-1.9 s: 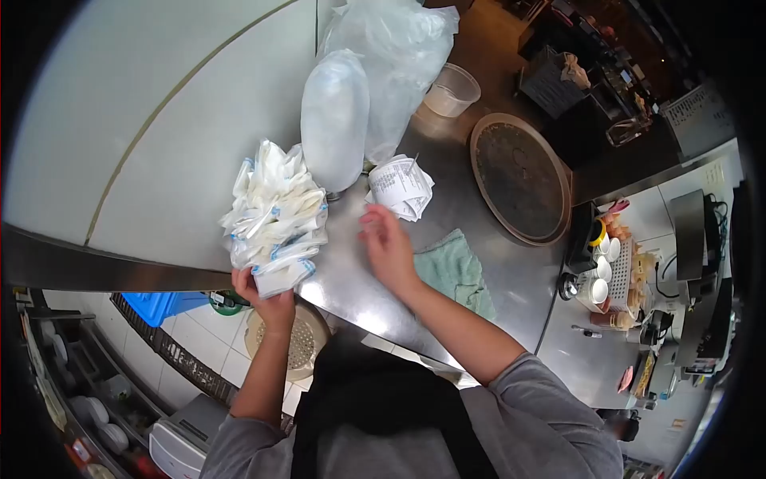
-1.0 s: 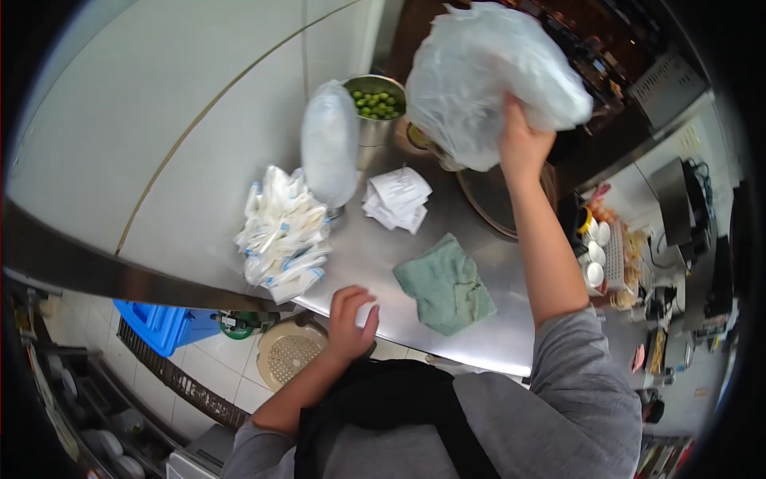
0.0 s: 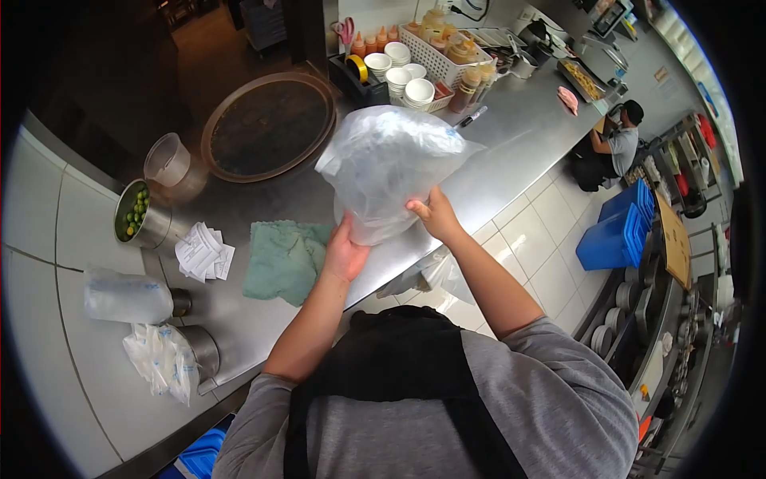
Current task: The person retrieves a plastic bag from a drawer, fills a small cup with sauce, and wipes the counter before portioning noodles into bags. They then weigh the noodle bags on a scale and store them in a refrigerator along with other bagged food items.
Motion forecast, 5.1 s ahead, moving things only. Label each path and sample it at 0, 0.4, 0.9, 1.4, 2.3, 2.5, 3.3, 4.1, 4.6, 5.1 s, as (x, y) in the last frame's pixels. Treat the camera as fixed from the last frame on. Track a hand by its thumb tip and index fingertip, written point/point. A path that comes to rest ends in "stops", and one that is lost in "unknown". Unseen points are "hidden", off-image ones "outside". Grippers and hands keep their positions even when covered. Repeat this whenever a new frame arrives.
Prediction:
upright stack of translucent plastic bags: (389, 168) (377, 161) (374, 175) stops
bundle of white plastic bags with blue print: hidden hidden hidden hidden hidden (507, 205) (507, 205) (511, 224) (512, 224) (547, 235)
translucent plastic drawer: hidden hidden hidden (553, 198) (510, 192) (540, 203) (558, 205) (551, 209) (548, 211) (535, 208)
left hand: (344, 210)/(364, 198) (339, 206)/(340, 199) (396, 257)/(393, 261) (546, 175)/(559, 159) (547, 171)/(561, 150) (545, 162)/(559, 145) (498, 215)/(505, 216) (504, 241)/(510, 231) (508, 230)/(510, 226) (536, 244)/(542, 243)
right hand: (404, 204)/(416, 175) (402, 196)/(415, 167) (495, 257)/(505, 238) (512, 238)/(509, 240) (493, 185)/(485, 191) (510, 207)/(504, 214) (522, 232)/(518, 241) (529, 235)/(517, 238) stops

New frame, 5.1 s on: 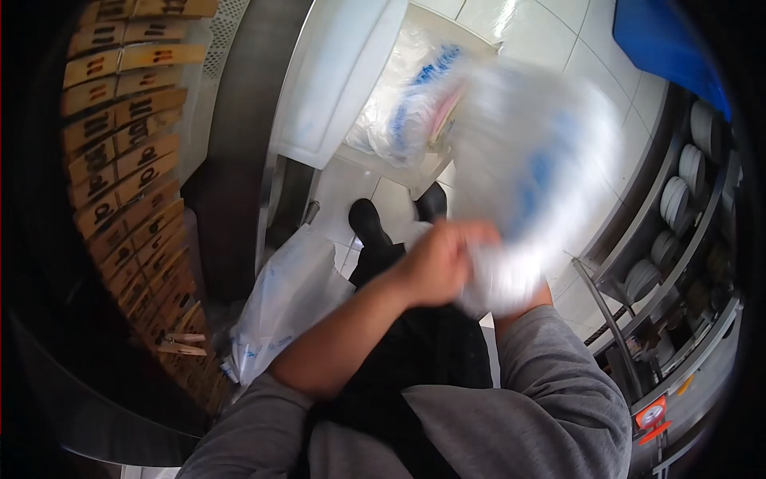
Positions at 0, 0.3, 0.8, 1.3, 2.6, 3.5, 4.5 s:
bundle of white plastic bags with blue print: (527, 174) (469, 285) (375, 280) (365, 455) outside outside outside
translucent plastic drawer: (413, 102) (393, 88) hidden hidden hidden hidden hidden
left hand: (464, 259)/(493, 247) (366, 381)/(383, 376) (350, 414)/(337, 401) outside outside outside outside
right hand: (481, 110)/(458, 100) (464, 89)/(440, 85) (300, 51)/(296, 71) outside outside outside outside

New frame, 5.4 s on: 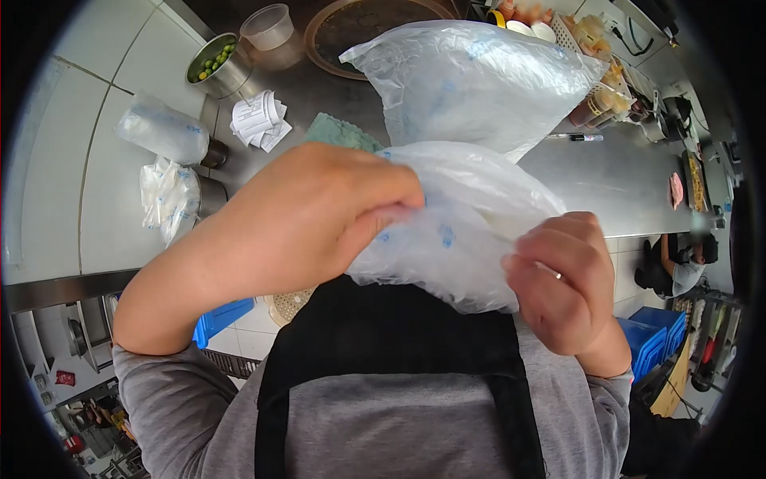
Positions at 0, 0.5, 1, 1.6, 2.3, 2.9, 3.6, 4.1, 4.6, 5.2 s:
bundle of white plastic bags with blue print: (461, 222) (476, 212) (455, 200) (465, 172) (480, 152) (478, 173) (479, 190) (507, 195) (576, 221) hidden
left hand: (391, 214)/(403, 204) (372, 162)/(384, 162) (412, 302)/(404, 240) (401, 243)/(404, 237) (400, 253)/(411, 203) (407, 290)/(436, 232) (445, 335)/(469, 276) (401, 243)/(407, 234) (418, 225)/(465, 228) unknown
right hand: (499, 281)/(495, 276) (450, 314)/(446, 298) (475, 315)/(463, 299) (509, 236)/(505, 217) (491, 238)/(484, 192) (500, 247)/(496, 257) (488, 290)/(488, 306) (512, 259)/(513, 218) (605, 288)/(609, 274) unknown

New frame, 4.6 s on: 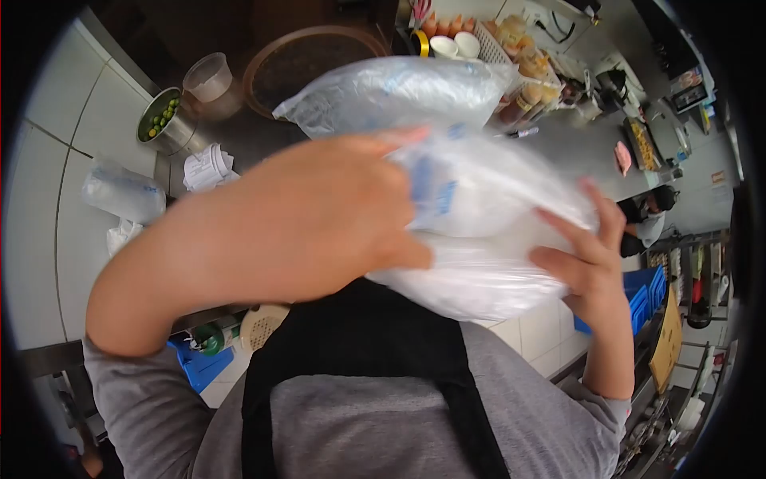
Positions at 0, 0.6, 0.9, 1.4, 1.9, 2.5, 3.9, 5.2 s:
bundle of white plastic bags with blue print: (485, 222) hidden outside (417, 113) (408, 151) (225, 95) (149, 153) (149, 153)
stack of paper receipts: (209, 168) (209, 168) (209, 168) (209, 168) (209, 168) (210, 204) (196, 206) (196, 206)
green cloth: (273, 203) (273, 203) (273, 203) (273, 203) (273, 203) (273, 203) (348, 215) hidden
right hand: (549, 268)/(549, 255) (678, 105)/(653, 80) (498, 36)/(465, 44) (451, 147)/(448, 139) (398, 192)/(402, 181) (234, 138)/(247, 99) (322, 230)/(330, 195) (541, 360)/(539, 362)

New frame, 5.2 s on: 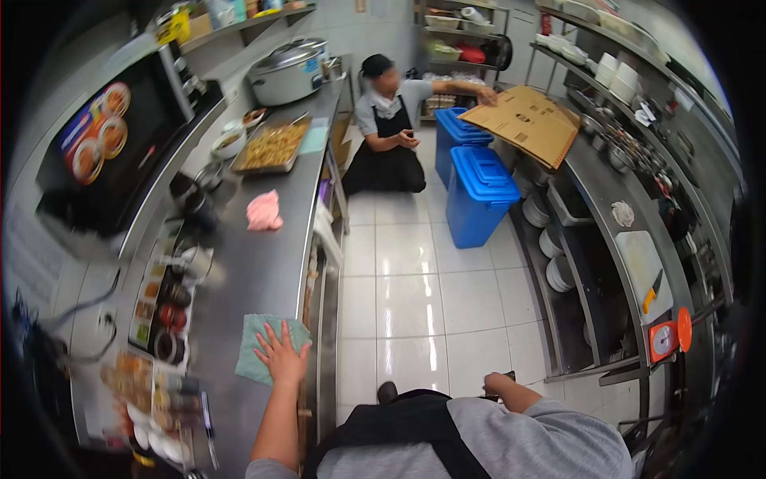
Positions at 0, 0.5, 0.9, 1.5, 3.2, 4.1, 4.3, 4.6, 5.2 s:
right hand: (482, 389)/(486, 385) (500, 222)/(496, 243) (487, 138)/(484, 155) (501, 135)/(497, 148) unknown

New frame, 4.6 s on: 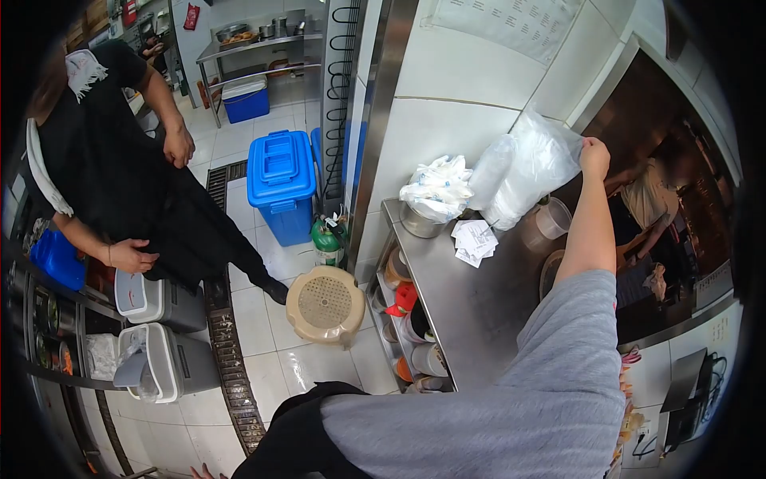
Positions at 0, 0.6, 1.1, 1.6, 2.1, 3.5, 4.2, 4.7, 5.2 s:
single thin clear plastic bag: (554, 146) (571, 117) (269, 373) (245, 452) (232, 455) outside (490, 469) (499, 462) (499, 462)
small clear sauce cup: hidden hidden hidden hidden hidden outside (516, 475) (530, 465) (531, 463)
small clear cup lid: hidden hidden hidden hidden hidden outside (535, 473) (535, 473) hidden
squeeze bottle of brown sauce: hidden hidden hidden hidden hidden outside (618, 457) outside outside
left hand: (221, 470)/(200, 457) (230, 414)/(215, 395) (304, 408)/(302, 386) (259, 463)/(255, 457) (254, 461)/(257, 450) outside outside/(521, 467) (527, 472)/(536, 458) (527, 471)/(537, 458)
right hand: (585, 138)/(586, 140) (627, 96)/(614, 90) (347, 433)/(333, 428) (436, 406)/(433, 406) (451, 395)/(458, 393) outside (605, 450)/(619, 439) outside/(577, 463) outside/(553, 465)

